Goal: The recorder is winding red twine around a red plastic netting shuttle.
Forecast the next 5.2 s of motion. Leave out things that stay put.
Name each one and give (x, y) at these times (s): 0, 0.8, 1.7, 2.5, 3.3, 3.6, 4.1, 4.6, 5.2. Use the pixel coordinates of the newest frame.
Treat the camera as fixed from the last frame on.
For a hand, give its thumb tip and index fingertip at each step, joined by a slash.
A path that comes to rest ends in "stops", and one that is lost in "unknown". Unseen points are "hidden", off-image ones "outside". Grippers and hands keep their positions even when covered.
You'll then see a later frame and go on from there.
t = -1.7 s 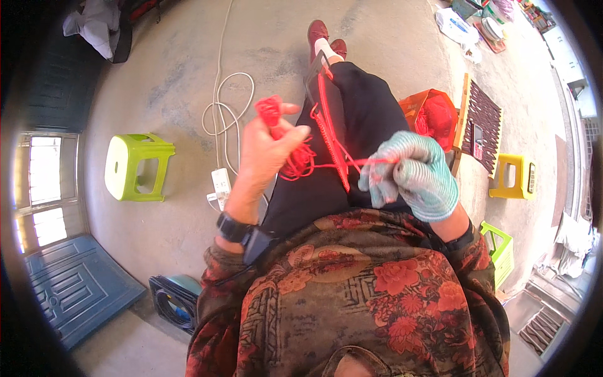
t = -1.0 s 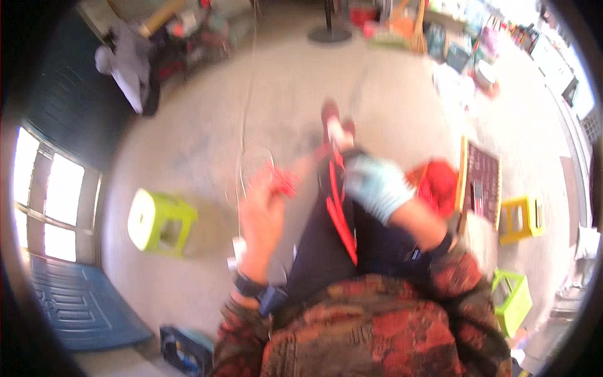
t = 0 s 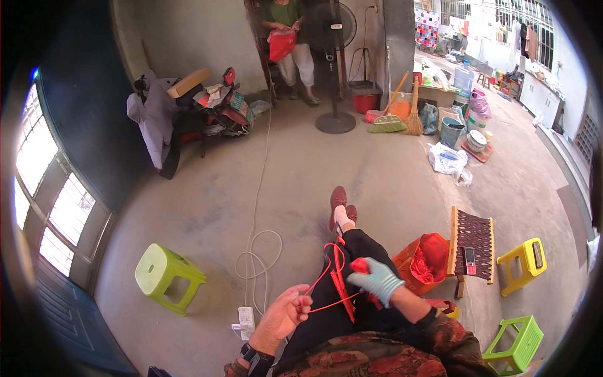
bundle of red twine: (365, 276) (377, 260) (332, 279) (326, 276) (250, 272) (221, 286) (317, 276) (320, 272) (385, 288)
left hand: (295, 292)/(307, 290) (274, 277)/(284, 251) (273, 223)/(267, 210) (315, 267)/(320, 269) (224, 244)/(233, 237) (202, 266)/(212, 260) (335, 279)/(325, 269) (309, 278)/(312, 268) (280, 271)/(300, 271)
right hand: (352, 272)/(356, 267) (370, 241)/(369, 243) (337, 293)/(339, 270) (334, 274)/(330, 257) (326, 270)/(331, 236) (364, 266)/(355, 267) (369, 310)/(365, 308) (333, 269)/(333, 262) (388, 256)/(373, 265)

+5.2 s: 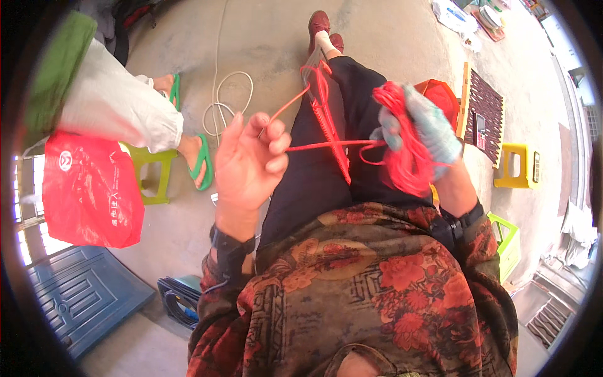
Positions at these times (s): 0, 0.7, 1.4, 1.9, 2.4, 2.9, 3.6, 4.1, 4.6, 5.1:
bundle of red twine: (403, 139) (373, 105) (240, 117) (273, 131) (250, 85) (362, 65) (335, 138) (432, 86) (301, 104) (90, 195)
left hand: (233, 117)/(263, 112) (210, 132)/(224, 95) (206, 93)/(220, 93) (288, 122)/(279, 113) (250, 98)/(246, 84) (274, 99)/(271, 94) (255, 161)/(268, 161) (226, 113)/(241, 110) (297, 101)/(302, 93) (53, 190)/(64, 201)
right hand: (411, 89)/(384, 100) (369, 65)/(361, 65) (324, 73)/(339, 32) (375, 110)/(360, 111) (378, 50)/(369, 41) (372, 57)/(358, 45) (307, 125)/(312, 124) (460, 36)/(439, 31) (320, 87)/(319, 72) (303, 83)/(293, 82)

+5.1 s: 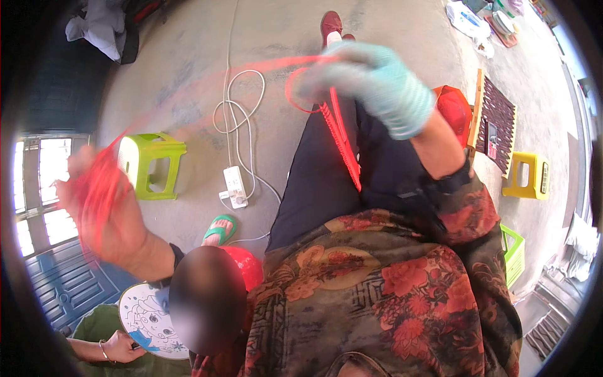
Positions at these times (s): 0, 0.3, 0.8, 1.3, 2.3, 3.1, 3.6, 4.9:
bundle of red twine: (97, 193) (292, 129) (305, 123) (286, 105) (425, 159) (366, 85) (251, 109) (311, 106)
left hand: (57, 187)/(69, 200) (307, 120)/(299, 109) (314, 100)/(314, 87) (305, 108)/(303, 97) (187, 100)/(231, 84) (273, 88)/(276, 62) (202, 97)/(222, 93) (297, 114)/(300, 98)
right hand: (325, 88)/(315, 86) (432, 134)/(405, 122) (399, 122)/(385, 129) (504, 88)/(474, 94) (387, 122)/(385, 116) (352, 68)/(372, 58) (326, 76)/(348, 30) (324, 105)/(323, 91)

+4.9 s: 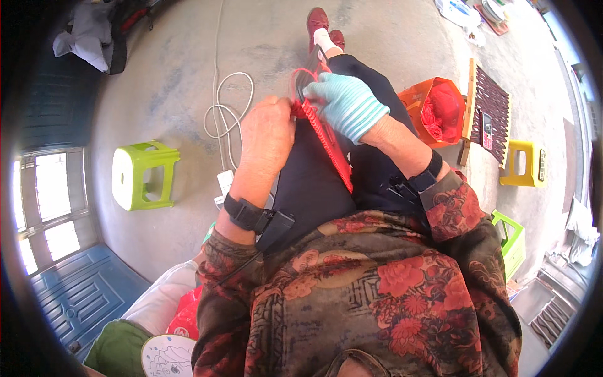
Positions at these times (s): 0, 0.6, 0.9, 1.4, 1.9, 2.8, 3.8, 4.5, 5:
bundle of red twine: (298, 109) (431, 109) (331, 137) (343, 156) (328, 158) (350, 169) (350, 90) (148, 215) (307, 162)
dark metal frame partly wrapped in red twine: (324, 119) (324, 119) (324, 119) (324, 119) (310, 111) (316, 112) (304, 119) stops
left hand: (284, 118)/(285, 102) (191, 102)/(229, 79) (236, 154)/(254, 143) (276, 111)/(284, 102) (288, 126)/(296, 121) (307, 179)/(312, 186) (285, 132)/(287, 108) (109, 194)/(120, 184) (323, 147)/(308, 136)
right hand: (310, 108)/(308, 93) (431, 70)/(400, 73) (306, 132)/(321, 120) (324, 159)/(336, 134) (317, 170)/(327, 150) (333, 157)/(349, 145) (343, 77)/(344, 68) (308, 173)/(301, 162) (374, 197)/(360, 193)

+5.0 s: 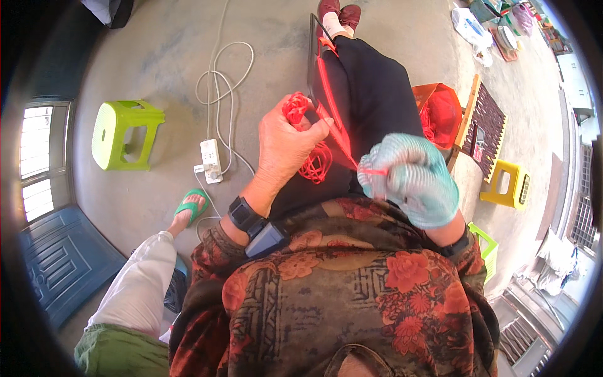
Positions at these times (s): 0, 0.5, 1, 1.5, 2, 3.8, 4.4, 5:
bundle of red twine: (306, 137) (262, 87) (404, 119) (324, 117) (384, 84) (304, 98) (212, 176) (219, 125)
left hand: (326, 123)/(312, 110) (258, 93)/(258, 78) (287, 119)/(309, 136) (253, 145)/(270, 144) (253, 101)/(275, 78) (306, 107)/(309, 107) (135, 133)/(170, 148) (203, 114)/(217, 108)
right hand: (387, 176)/(371, 171) (335, 97)/(335, 86) (471, 102)/(427, 97) (313, 134)/(331, 108) (369, 58)/(365, 56) (322, 108)/(315, 105) (290, 127)/(279, 99) (337, 99)/(329, 98)

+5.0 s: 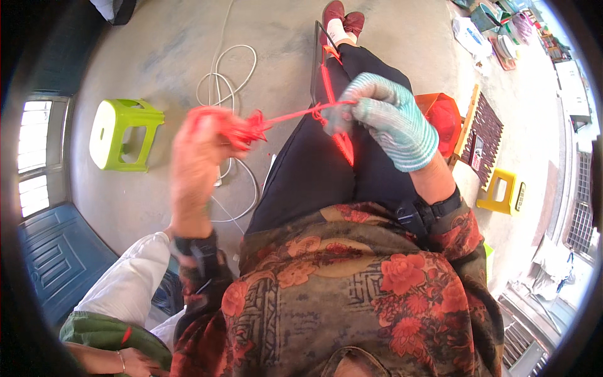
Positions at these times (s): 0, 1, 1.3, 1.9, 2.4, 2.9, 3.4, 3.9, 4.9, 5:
bundle of red twine: (226, 129) (303, 109) (394, 90) (322, 127) (445, 114) (316, 110) (130, 171) (306, 131) (418, 171) (437, 269)
left hand: (211, 117)/(225, 112) (294, 120)/(302, 104) (297, 130)/(314, 136) (281, 142)/(292, 142) (277, 145)/(302, 150) (306, 114)/(310, 103) (91, 137)/(101, 142) (325, 126)/(310, 137) (280, 111)/(320, 122) (254, 90)/(306, 96)
right hand: (349, 109)/(340, 107) (325, 105)/(324, 96) (468, 95)/(435, 75) (311, 141)/(327, 121) (469, 70)/(447, 66) (332, 91)/(325, 81) (348, 94)/(339, 102) (404, 179)/(396, 174) (493, 122)/(453, 99) (506, 180)/(472, 166)

